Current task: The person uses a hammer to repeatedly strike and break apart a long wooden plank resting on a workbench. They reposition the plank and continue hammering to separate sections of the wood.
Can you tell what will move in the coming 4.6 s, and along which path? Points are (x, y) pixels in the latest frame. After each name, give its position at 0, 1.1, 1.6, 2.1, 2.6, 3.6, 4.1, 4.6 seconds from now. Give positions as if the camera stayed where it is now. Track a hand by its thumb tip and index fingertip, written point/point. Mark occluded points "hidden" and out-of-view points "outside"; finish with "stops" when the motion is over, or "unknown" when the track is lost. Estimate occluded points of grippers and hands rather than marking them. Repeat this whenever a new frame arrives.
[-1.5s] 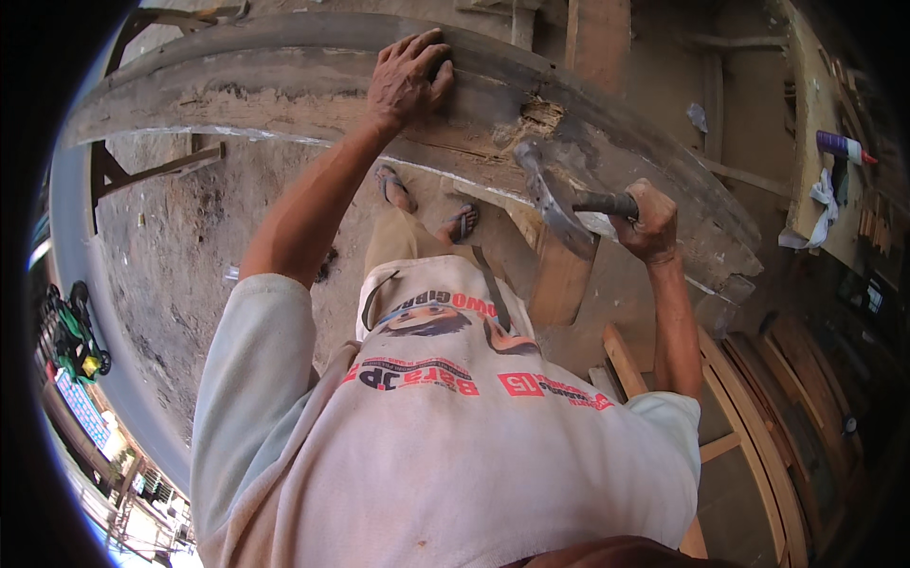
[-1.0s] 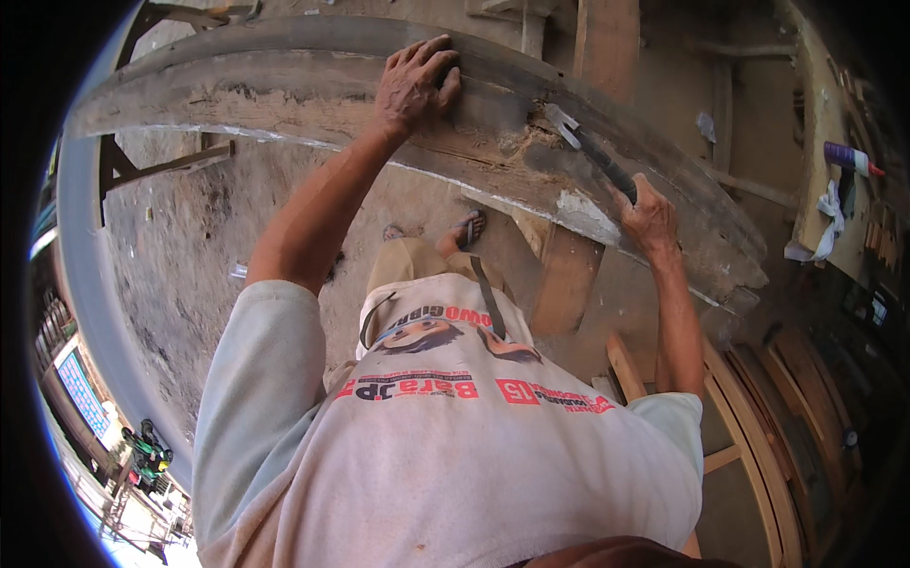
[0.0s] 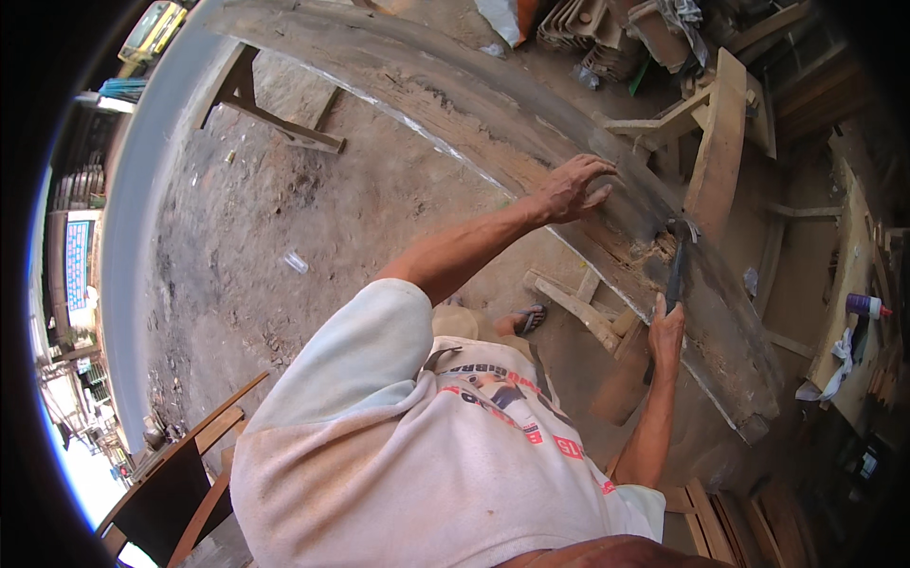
claw hammer with black handle: (677, 267) (430, 59) (431, 44) (460, 50) (458, 69) (442, 122) (449, 144) (410, 94)
left hand: (604, 195)/(608, 179) (367, 82)/(375, 98) (379, 82)/(393, 93) (375, 81)/(387, 90) (372, 82)/(387, 91) (376, 89)/(397, 103) (308, 201)/(307, 210) (292, 105)/(302, 117)
right hand: (661, 295)/(664, 309) (408, 131)/(428, 139) (404, 93)/(425, 108) (421, 114)/(431, 119) (396, 109)/(417, 113) (423, 149)/(444, 163) (422, 160)/(437, 177) (388, 117)/(401, 129)

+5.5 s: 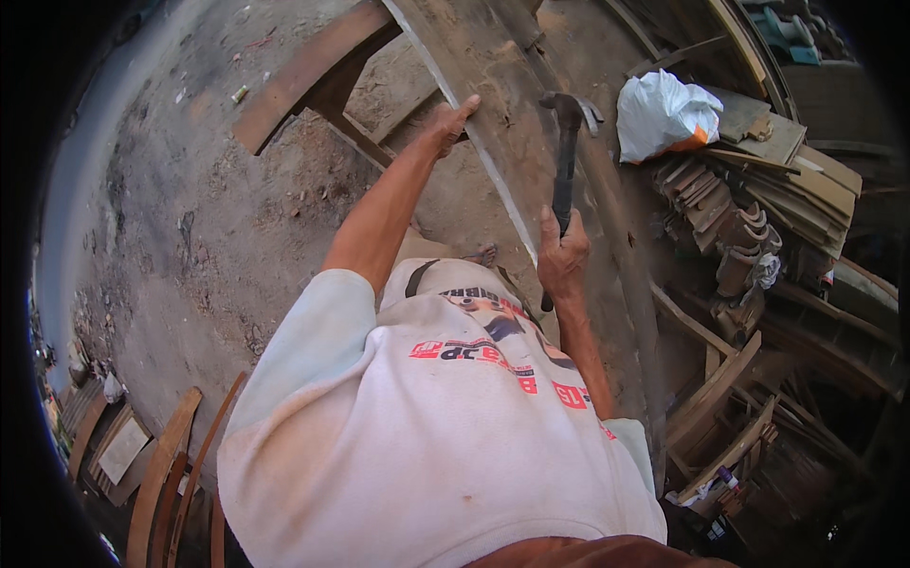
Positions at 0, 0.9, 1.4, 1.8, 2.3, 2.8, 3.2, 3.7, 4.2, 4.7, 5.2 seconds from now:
claw hammer with black handle: (564, 173) (528, 184) (506, 181) (530, 190) (520, 185) (667, 24) (623, 17) (586, 39) (580, 10) outside outside
left hand: (478, 97)/(467, 107) (483, 94)/(480, 109) (481, 100)/(477, 116) (479, 104)/(478, 117) (476, 107)/(477, 122) (449, 0)/outside outside outside outside outside outside
right hand: (547, 214)/(555, 222) (508, 209)/(509, 226) (495, 205)/(502, 216) (498, 212)/(504, 223) (502, 214)/(512, 225) (650, 23)/(636, 27) outside (599, 19)/(592, 26) outside outside outside

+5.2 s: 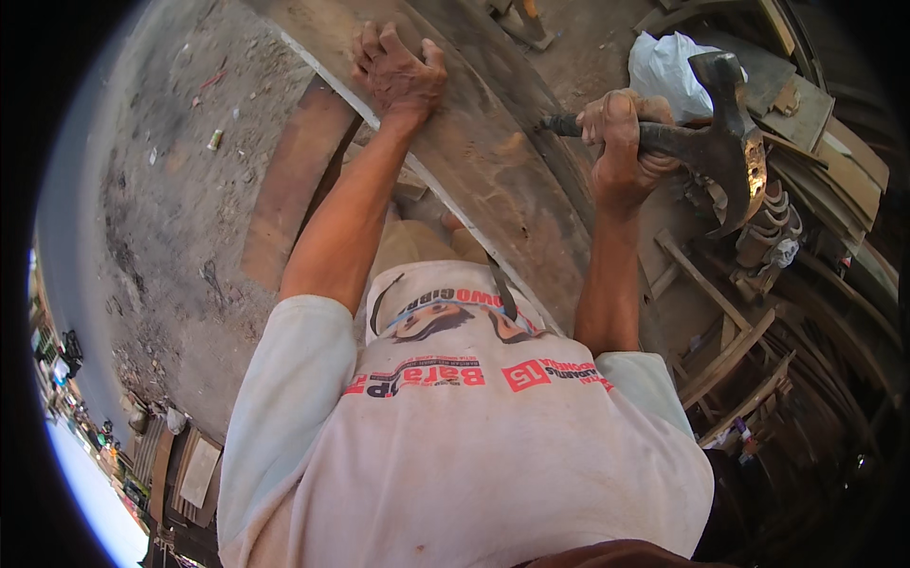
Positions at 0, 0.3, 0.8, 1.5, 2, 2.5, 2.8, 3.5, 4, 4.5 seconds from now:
claw hammer with black handle: (657, 138) (593, 203) (601, 262) (558, 228) (554, 219) (557, 209) (661, 299) (549, 198) (511, 227) (501, 202)
left hand: (430, 45)/(393, 25) (438, 46)/(398, 23) (444, 48)/(401, 22) (445, 54)/(412, 22) (444, 52)/(415, 22) (441, 51)/(418, 23) (438, 48)/(414, 21) (436, 58)/(416, 26) (207, 212)/(214, 203) (324, 329)/(327, 328)
right hand: (617, 96)/(622, 124) (561, 154)/(567, 181) (587, 219)/(581, 246) (545, 243)/(551, 258) (544, 235)/(558, 240) (551, 234)/(564, 241) (583, 272)/(576, 272) (532, 215)/(539, 227) (493, 236)/(509, 244) (478, 212)/(489, 219)

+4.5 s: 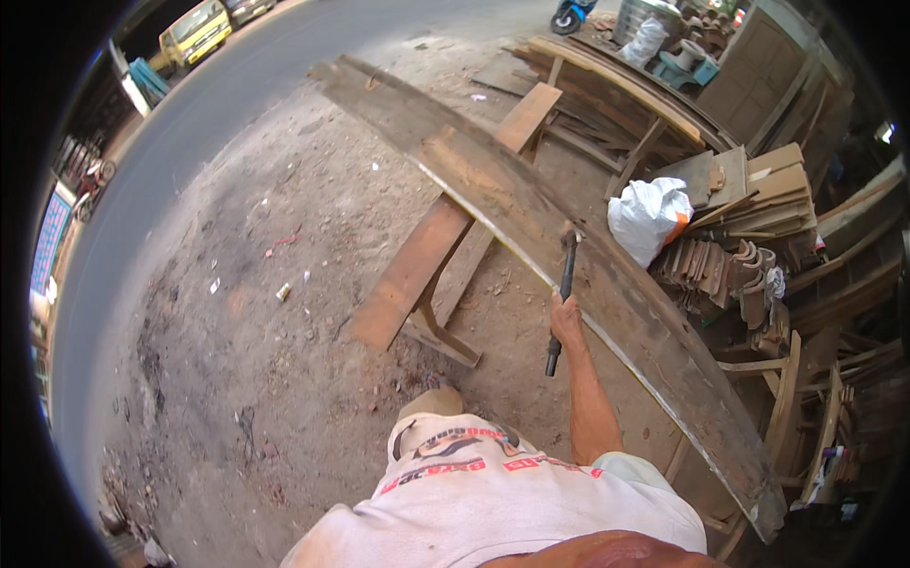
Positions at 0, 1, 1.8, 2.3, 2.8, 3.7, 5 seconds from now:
claw hammer with black handle: (566, 284) (530, 322) (528, 300) (527, 299) (505, 276) (473, 259) (465, 140)
left hand: (387, 467)/(389, 470) (270, 426)/(272, 430) (333, 292)/(334, 298) (331, 215)/(334, 223) (395, 140)/(397, 124) (394, 147)/(403, 126) (402, 158)/(424, 125)
right hand: (553, 291)/(558, 306) (530, 305)/(524, 326) (521, 289)/(517, 312) (519, 289)/(513, 314) (510, 266)/(494, 283) (472, 250)/(456, 263) (477, 128)/(466, 137)

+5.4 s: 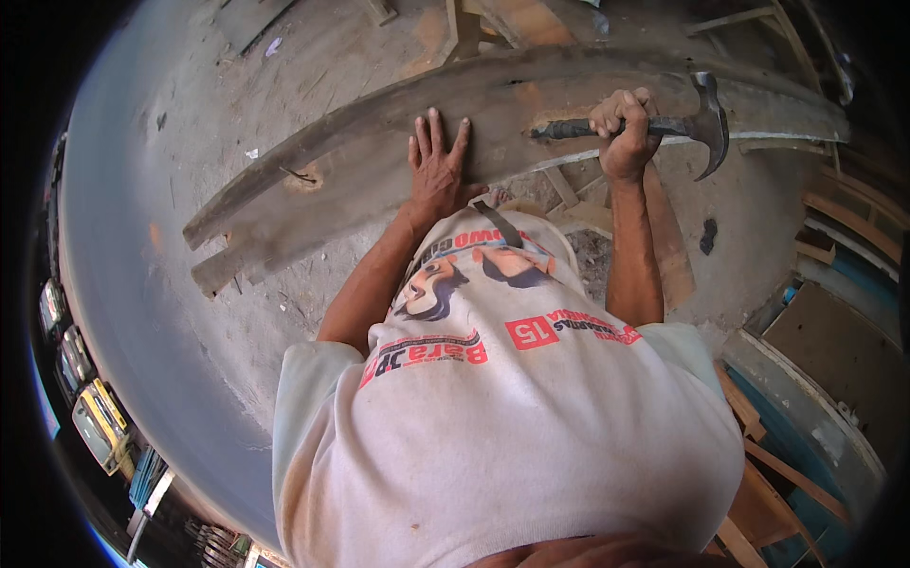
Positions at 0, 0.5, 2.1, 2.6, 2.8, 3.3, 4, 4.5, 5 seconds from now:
claw hammer with black handle: (640, 128) (545, 191) (626, 198) (599, 222) (552, 189) (573, 174) (495, 141) (447, 152) (452, 163)
left hand: (482, 190)/(467, 122) (461, 193)/(451, 123) unknown
right hand: (632, 96)/(630, 117) (516, 165)/(525, 176) (590, 222)/(590, 224) (566, 225)/(571, 217) (544, 205)/(554, 213) (559, 198)/(567, 206) (494, 168)/(511, 174) (452, 176)/(473, 172) (453, 184)/(477, 180)

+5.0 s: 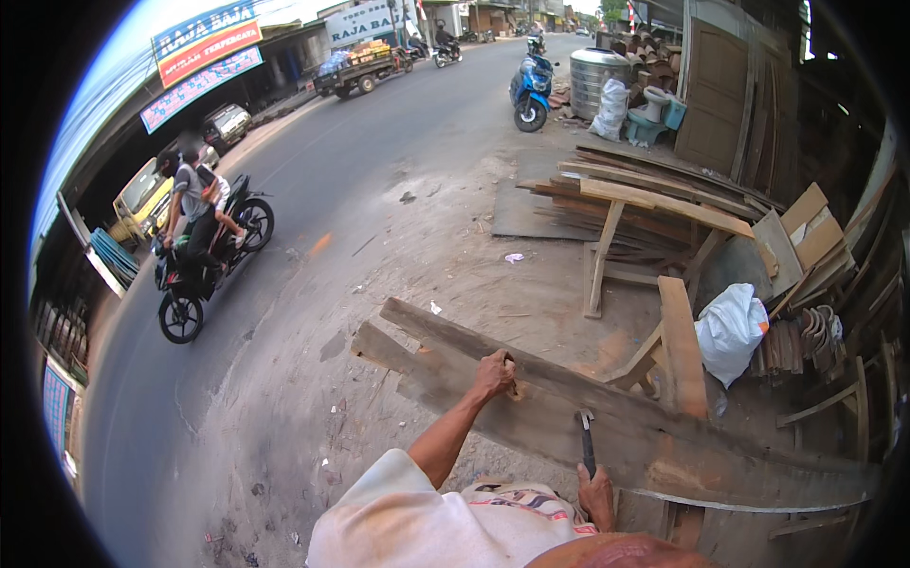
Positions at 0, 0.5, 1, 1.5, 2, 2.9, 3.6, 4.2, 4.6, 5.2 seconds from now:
claw hammer with black handle: (589, 453) (588, 457) (596, 415) (532, 292) (497, 304) (499, 325) (518, 342) (529, 365) (533, 437) (592, 406)
left hand: (510, 360)/(510, 359) (504, 361)/(503, 359) (493, 392)/(471, 359) (501, 406)/(472, 361) stops
right hand: (581, 466)/(591, 474) (580, 470)/(588, 476) (587, 421)/(591, 434) (532, 240)/(534, 262) (473, 268)/(483, 287) (472, 291)/(488, 300) (499, 328)/(510, 342) (517, 364)/(523, 379) (525, 438)/(531, 442) (566, 405)/(572, 409)

